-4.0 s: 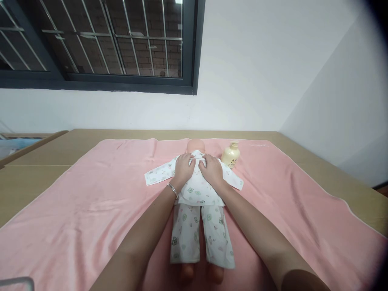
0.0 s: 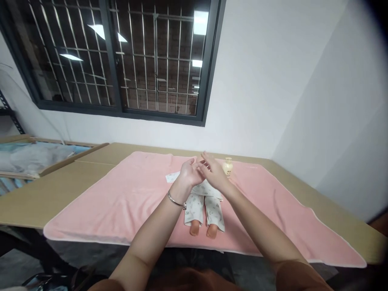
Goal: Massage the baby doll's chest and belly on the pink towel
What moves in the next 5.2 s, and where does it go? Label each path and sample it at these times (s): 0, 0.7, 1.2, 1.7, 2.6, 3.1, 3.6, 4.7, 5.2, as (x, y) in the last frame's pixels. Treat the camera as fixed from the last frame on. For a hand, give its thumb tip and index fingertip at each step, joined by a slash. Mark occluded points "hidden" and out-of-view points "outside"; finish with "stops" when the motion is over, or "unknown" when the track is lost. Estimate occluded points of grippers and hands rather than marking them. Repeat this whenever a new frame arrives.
baby doll in white patterned pajamas: (204, 192) (204, 192) (204, 192) (204, 192) (201, 190) (204, 193) (204, 194) (205, 198) (205, 201)
right hand: (200, 163)/(199, 153) (202, 167)/(201, 154) (211, 180)/(211, 163) (197, 173)/(197, 158) (201, 170)/(205, 165) (206, 166)/(206, 163) (204, 166)/(205, 162) unknown

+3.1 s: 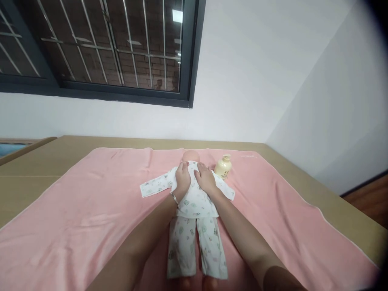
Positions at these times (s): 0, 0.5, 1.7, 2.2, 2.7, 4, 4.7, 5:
left hand: (184, 163)/(190, 164) (188, 164)/(192, 166) (189, 170)/(192, 166) stops

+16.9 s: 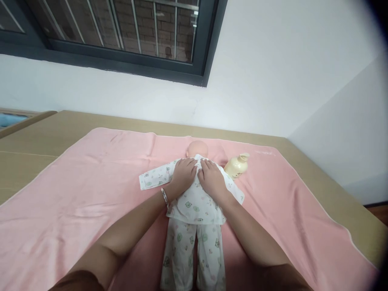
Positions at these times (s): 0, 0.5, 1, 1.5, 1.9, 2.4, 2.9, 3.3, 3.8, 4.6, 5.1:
baby doll in white patterned pajamas: (197, 207) (196, 207) (196, 207) (195, 206) (192, 201) (190, 197) (192, 198) (193, 202) (198, 211) (197, 207) (195, 201)
left hand: (195, 166)/(198, 163) (195, 167)/(197, 161) (194, 167)/(196, 159) (193, 167)/(195, 163) (191, 167)/(192, 161) (189, 167)/(191, 162) (191, 166)/(193, 163) (192, 168)/(192, 162) (194, 169)/(194, 161) (195, 168)/(195, 163) (192, 167)/(189, 154)
right hand: (201, 169)/(200, 160) (200, 169)/(201, 159) (198, 170)/(203, 160) (197, 171)/(205, 160) (196, 171)/(202, 160) (195, 170)/(200, 160) (196, 171)/(202, 160) (197, 171)/(203, 160) (199, 173)/(205, 161) (200, 171)/(205, 160) (212, 171)/(209, 158)

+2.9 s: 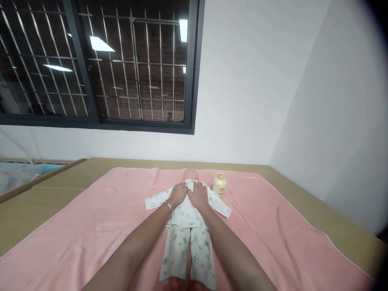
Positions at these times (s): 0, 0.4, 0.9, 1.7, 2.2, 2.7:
baby doll in white patterned pajamas: (190, 217) (191, 222) (195, 229) (194, 226) (191, 216) (193, 219)
left hand: (186, 186)/(188, 185) (187, 188)/(188, 185) (189, 188)/(189, 183) (189, 187)/(189, 184) (187, 185)/(185, 177) (206, 168)/(210, 170)
right hand: (190, 189)/(195, 182) (191, 190)/(195, 182) (192, 190)/(197, 182) (193, 189)/(197, 181) (200, 186)/(197, 177) (218, 178)/(215, 172)

